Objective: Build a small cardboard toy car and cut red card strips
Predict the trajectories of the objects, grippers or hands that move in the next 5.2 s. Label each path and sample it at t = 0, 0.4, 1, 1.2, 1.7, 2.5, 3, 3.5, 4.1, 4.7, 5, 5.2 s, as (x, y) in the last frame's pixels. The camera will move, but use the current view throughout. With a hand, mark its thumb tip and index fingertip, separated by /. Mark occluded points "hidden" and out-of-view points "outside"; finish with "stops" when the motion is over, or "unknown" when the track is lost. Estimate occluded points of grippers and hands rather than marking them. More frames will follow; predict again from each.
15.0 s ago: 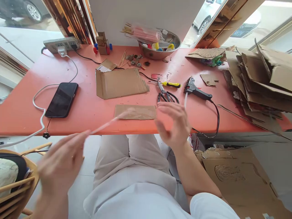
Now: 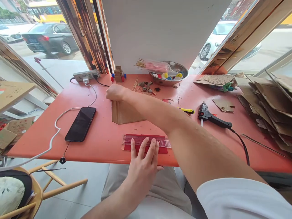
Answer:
red and brown card strip: (145, 144) (145, 144) (145, 144) (145, 144) (145, 144) (145, 144) (145, 144) (146, 145) (149, 142) (130, 152) stops
clear plastic ruler: (147, 142) (147, 142) (147, 142) (147, 142) (147, 142) (147, 142) (147, 149) (148, 157) (134, 162) (121, 153) (122, 140) (125, 138)
black marker pen: hidden (113, 75) (179, 128) (179, 124) (174, 124) (178, 127) (184, 162) (177, 164) (180, 169) (163, 177) (161, 176) (153, 175)
left hand: (158, 158)/(157, 144) (157, 161)/(157, 143) (156, 159)/(155, 143) (156, 159)/(155, 144) (154, 160)/(155, 145) (156, 160)/(156, 144) (149, 164)/(156, 154) (139, 159)/(149, 150) (129, 161)/(140, 152) (108, 154)/(120, 143) (116, 141)/(122, 131) (120, 140)/(126, 131)

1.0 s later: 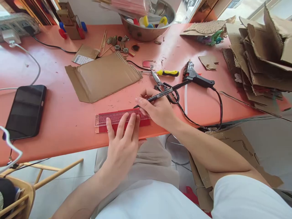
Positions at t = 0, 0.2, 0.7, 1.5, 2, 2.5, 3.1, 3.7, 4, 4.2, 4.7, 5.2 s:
red and brown card strip: (123, 120) (123, 120) (123, 120) (123, 120) (123, 120) (125, 122) (128, 119) (107, 134) (110, 134) (109, 133) (129, 124) (125, 124)
clear plastic ruler: (128, 117) (128, 117) (128, 117) (128, 117) (127, 126) (129, 134) (112, 145) (91, 140) (96, 122) (99, 119) (105, 108) (135, 113)
black marker pen: (162, 94) (161, 89) (156, 91) (161, 93) (167, 131) (160, 133) (163, 139) (146, 150) (144, 149) (136, 150) (147, 149) (150, 132)
left hand: (139, 132)/(137, 117) (139, 133)/(137, 118) (137, 133)/(137, 119) (139, 133)/(138, 118) (132, 139)/(138, 129) (121, 137)/(130, 126) (108, 143)/(118, 132) (78, 143)/(80, 130) (88, 125)/(92, 111) (93, 123)/(98, 111) (97, 116)/(99, 103) (122, 117)/(127, 107)
right hand: (128, 96)/(142, 103) (129, 96)/(143, 102) (131, 102)/(139, 103) (129, 95)/(141, 100) (151, 117)/(150, 122) (147, 125)/(146, 128) (146, 131)/(150, 132) (132, 141)/(134, 143) (128, 142)/(132, 142) (123, 144)/(125, 143) (132, 141)/(137, 137) (142, 121)/(142, 131)

